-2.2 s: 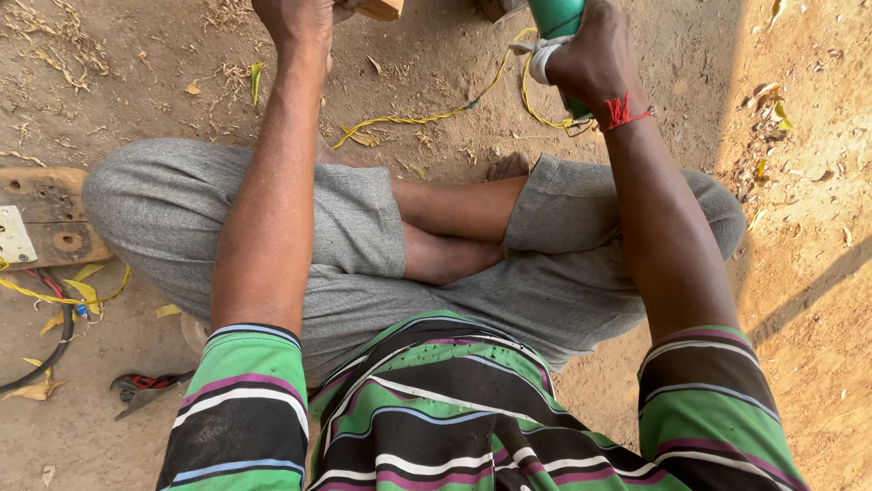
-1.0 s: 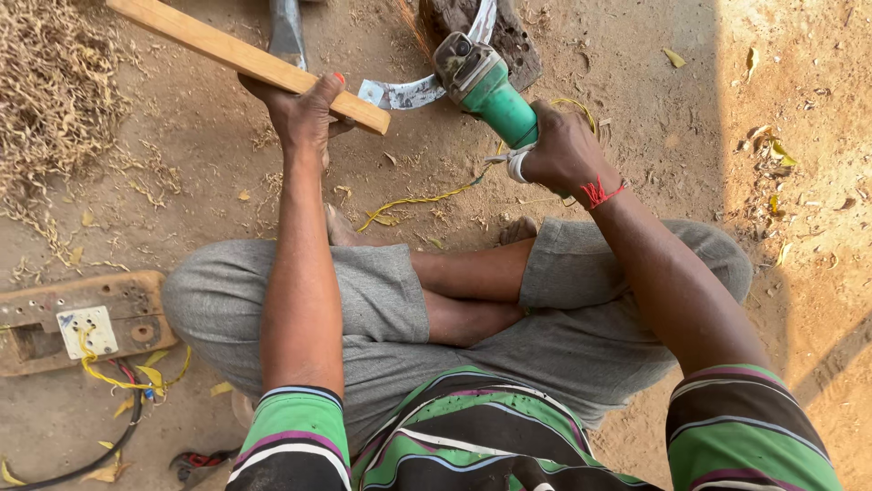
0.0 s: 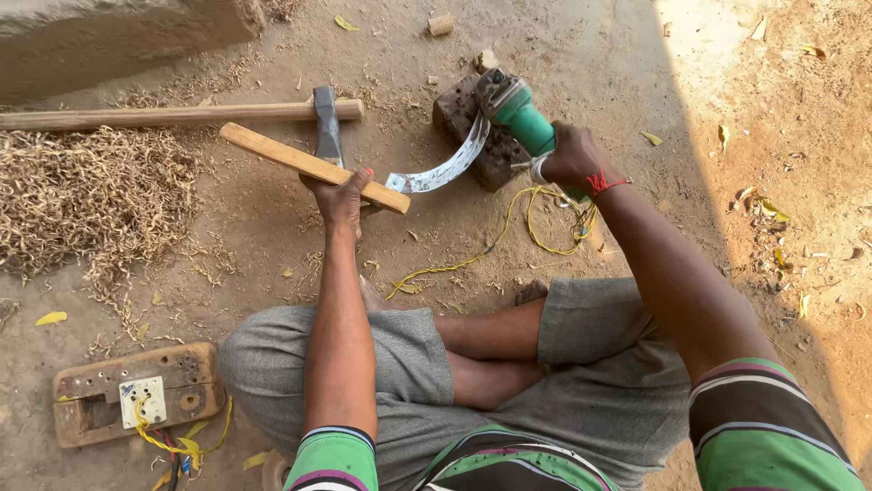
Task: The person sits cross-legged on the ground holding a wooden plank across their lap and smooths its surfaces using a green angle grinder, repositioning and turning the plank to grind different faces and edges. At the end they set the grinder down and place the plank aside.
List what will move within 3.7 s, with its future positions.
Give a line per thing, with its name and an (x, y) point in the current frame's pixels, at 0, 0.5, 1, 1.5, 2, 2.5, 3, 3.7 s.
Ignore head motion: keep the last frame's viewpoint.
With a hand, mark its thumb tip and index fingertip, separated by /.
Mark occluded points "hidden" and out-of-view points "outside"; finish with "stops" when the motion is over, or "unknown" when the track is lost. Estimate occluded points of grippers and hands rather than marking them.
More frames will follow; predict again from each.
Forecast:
wooden plank with curved metal blade: (316, 168) (314, 155) (319, 161) (287, 138) (311, 63) (245, 80) (296, 162) (309, 163)
green angle grinder: (527, 125) (494, 198) (519, 136) (584, 132) (631, 120) (629, 125) (596, 132) (582, 134)
left hand: (370, 171)/(304, 160) (387, 165)/(296, 156) (383, 171)/(318, 157) (342, 157)/(276, 132) (353, 95)/(246, 53) (312, 111)/(236, 85) (341, 160)/(311, 160) (352, 158)/(321, 157)
right hand: (543, 171)/(548, 151) (503, 240)/(513, 209) (540, 181)/(545, 166) (581, 183)/(587, 161) (609, 173)/(616, 148) (607, 167)/(613, 145) (583, 179)/(592, 160) (563, 177)/(582, 161)

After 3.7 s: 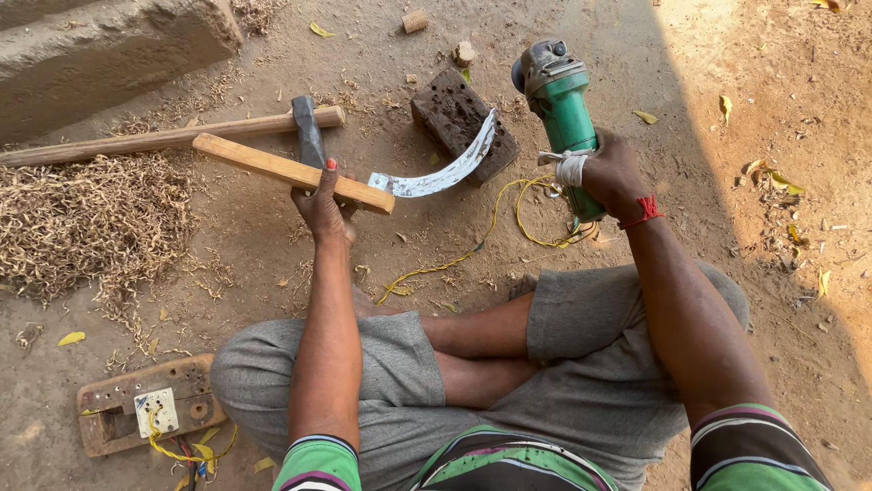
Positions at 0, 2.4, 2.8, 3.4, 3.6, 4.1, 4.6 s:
wooden plank with curved metal blade: (294, 173) hidden hidden (365, 186) (358, 189) (348, 183) (346, 184)
green angle grinder: (565, 120) (546, 168) (547, 166) (540, 175) (510, 195) (532, 185) (537, 176)
right hand: (548, 167)/(569, 148) (551, 203)/(562, 173) (542, 201)/(555, 173) (544, 216)/(557, 187) (523, 235)/(532, 200) (540, 224)/(553, 188) (544, 216)/(557, 183)

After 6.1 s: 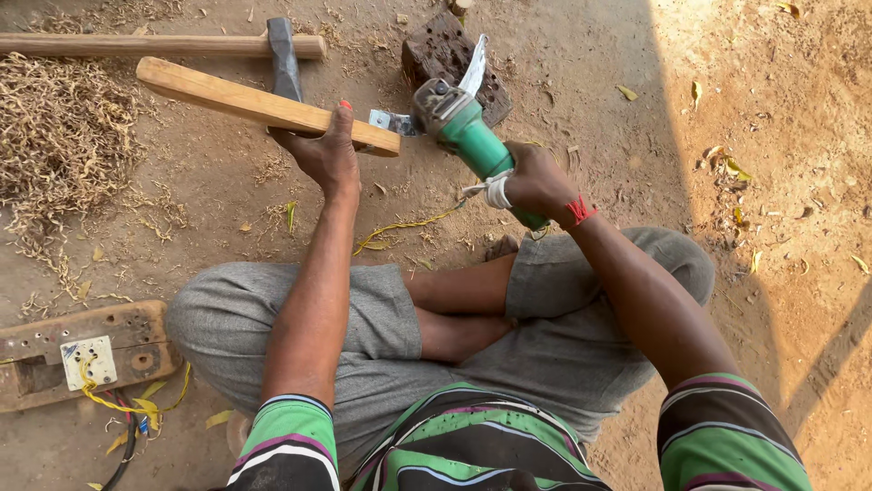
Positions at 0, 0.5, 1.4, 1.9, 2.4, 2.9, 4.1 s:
wooden plank with curved metal blade: (268, 109) (264, 109) (280, 118) (274, 118) (276, 123) (288, 128) (318, 128)
green angle grinder: (477, 145) (507, 112) (473, 146) (508, 107) (533, 71) (536, 127) (501, 137)
left hand: (343, 106)/(268, 107) (337, 108)/(269, 111) (352, 114)/(266, 120) (344, 113)/(263, 118) (336, 117)/(275, 124) (343, 109)/(301, 131) (398, 117)/(310, 124)
right hand: (488, 191)/(498, 164) (510, 160)/(527, 139) (482, 195)/(492, 168) (516, 157)/(531, 137) (528, 112)/(538, 80) (532, 165)/(546, 130) (500, 181)/(514, 155)

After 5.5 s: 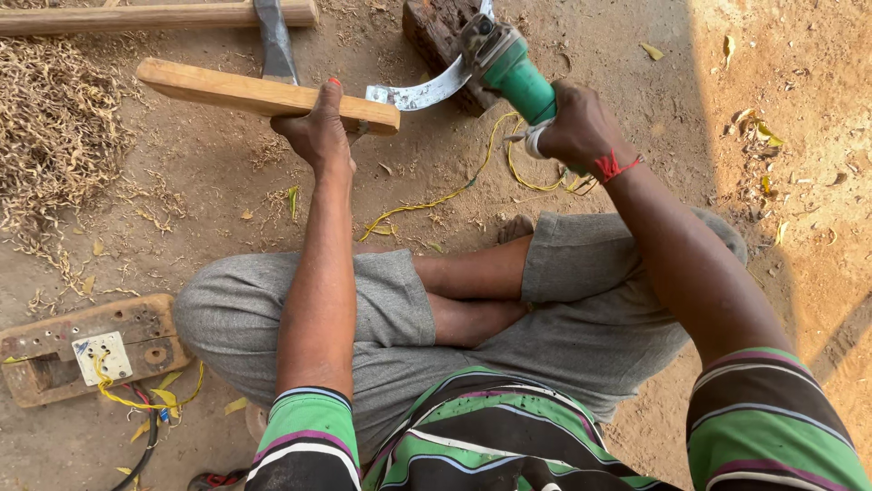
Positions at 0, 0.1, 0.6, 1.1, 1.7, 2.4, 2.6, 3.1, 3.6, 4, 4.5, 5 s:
wooden plank with curved metal blade: (267, 97) (267, 94) (276, 97) (281, 100) (264, 81) (301, 92) (394, 193) (425, 193) (436, 209) (445, 234) (444, 239) (438, 234)
green angle grinder: (525, 86) (537, 62) (554, 57) (492, 122) (541, 66) (629, 25) (601, 43) (526, 95) (515, 109) (518, 110) (562, 68) (523, 83)
left hand: (332, 82)/(281, 97) (332, 80)/(277, 94) (328, 77)/(305, 96) (341, 78)/(296, 104) (349, 85)/(269, 80) (241, 140)/(279, 59) (387, 183)/(414, 150) (435, 191)/(417, 158) (445, 201)/(436, 176) (458, 229)/(445, 206) (470, 245)/(412, 207) (469, 244)/(409, 204)
right hand: (541, 140)/(552, 114) (542, 112)/(558, 83) (551, 106)/(575, 80) (511, 171)/(519, 137) (537, 119)/(559, 90) (603, 66)/(603, 45) (589, 94)/(590, 67) (535, 141)/(544, 106) (529, 151)/(538, 115) (525, 153)/(539, 119) (556, 115)/(567, 100) (520, 132)/(538, 98)

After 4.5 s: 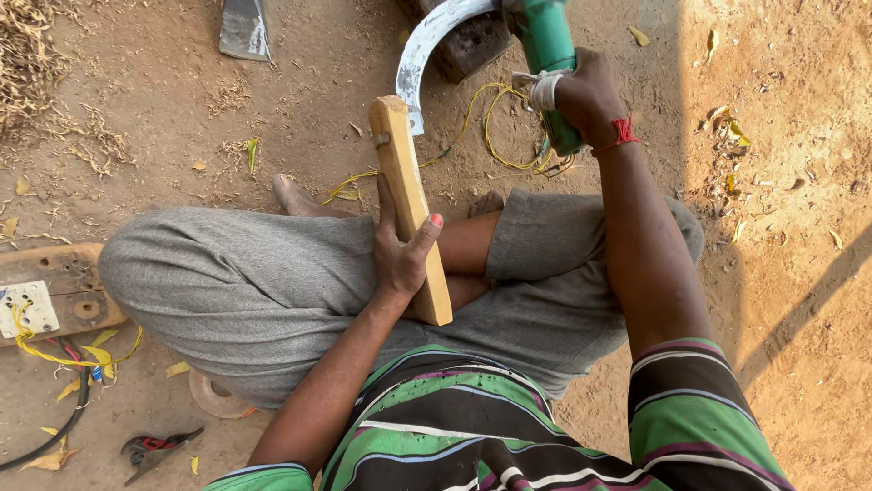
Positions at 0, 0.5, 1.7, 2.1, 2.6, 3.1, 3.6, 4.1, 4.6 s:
wooden plank with curved metal blade: (411, 209) (405, 199) (401, 156) (401, 159) (393, 161) (408, 186) (416, 189) (326, 118) (205, 41)
green angle grinder: (548, 41) (506, 53) (509, 62) (486, 76) (504, 70) (518, 59) (565, 38) (574, 28) (457, 77)
left hand: (438, 216)/(381, 173) (437, 215)/(378, 169) (428, 168)/(382, 117) (424, 169)/(383, 121) (405, 157)/(396, 128) (417, 179)/(402, 150) (425, 179)/(401, 147) (359, 171)/(240, 41) (188, 16)/(198, 24)
right hand: (537, 91)/(550, 76) (499, 105)/(520, 71) (514, 108)/(525, 73) (501, 113)/(506, 71) (512, 121)/(523, 85) (516, 107)/(536, 79) (542, 82)/(573, 71) (553, 76)/(557, 52) (473, 132)/(473, 94)

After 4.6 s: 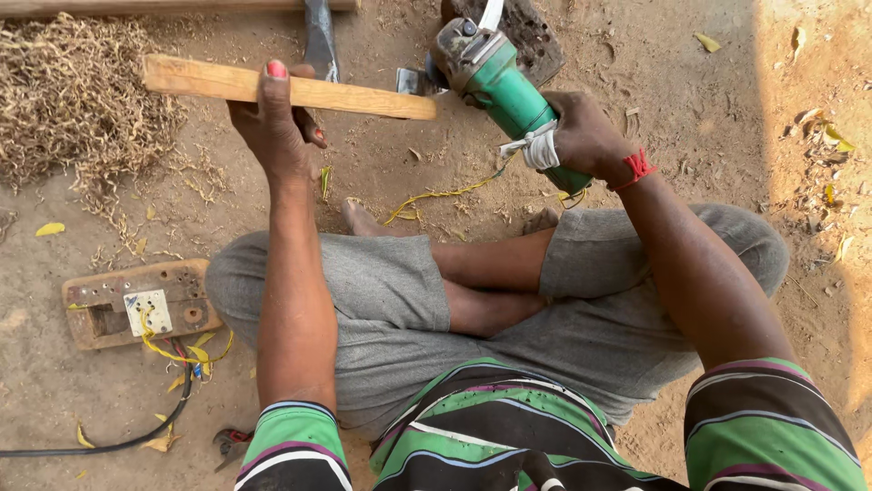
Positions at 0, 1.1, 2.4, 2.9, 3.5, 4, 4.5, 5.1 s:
wooden plank with curved metal blade: (290, 90) (477, 224) (377, 45) (377, 45) (377, 45) (391, 4) (482, 94) (501, 111)
green angle grinder: (511, 100) (603, 71) outside (732, 21) (726, 68) outside (697, 28) (586, 78)
yellow twisted wire: (463, 191) (463, 191) (463, 191) (449, 211) (469, 188) stops
left hand: (278, 70)/(284, 74) (502, 253)/(505, 241) (360, 99)/(360, 65) (141, 328)/(126, 351) (158, 295)/(127, 310) (437, 52)/(391, 28) (465, 157)/(466, 138) (499, 158)/(488, 141)
right hand: (527, 151)/(527, 115) (604, 125)/(604, 84) (708, 30)/(705, 12) (387, 190)/(351, 214) (736, 30)/(701, 40) (731, 34)/(731, 24) (662, 71)/(676, 44) (585, 123)/(599, 81)

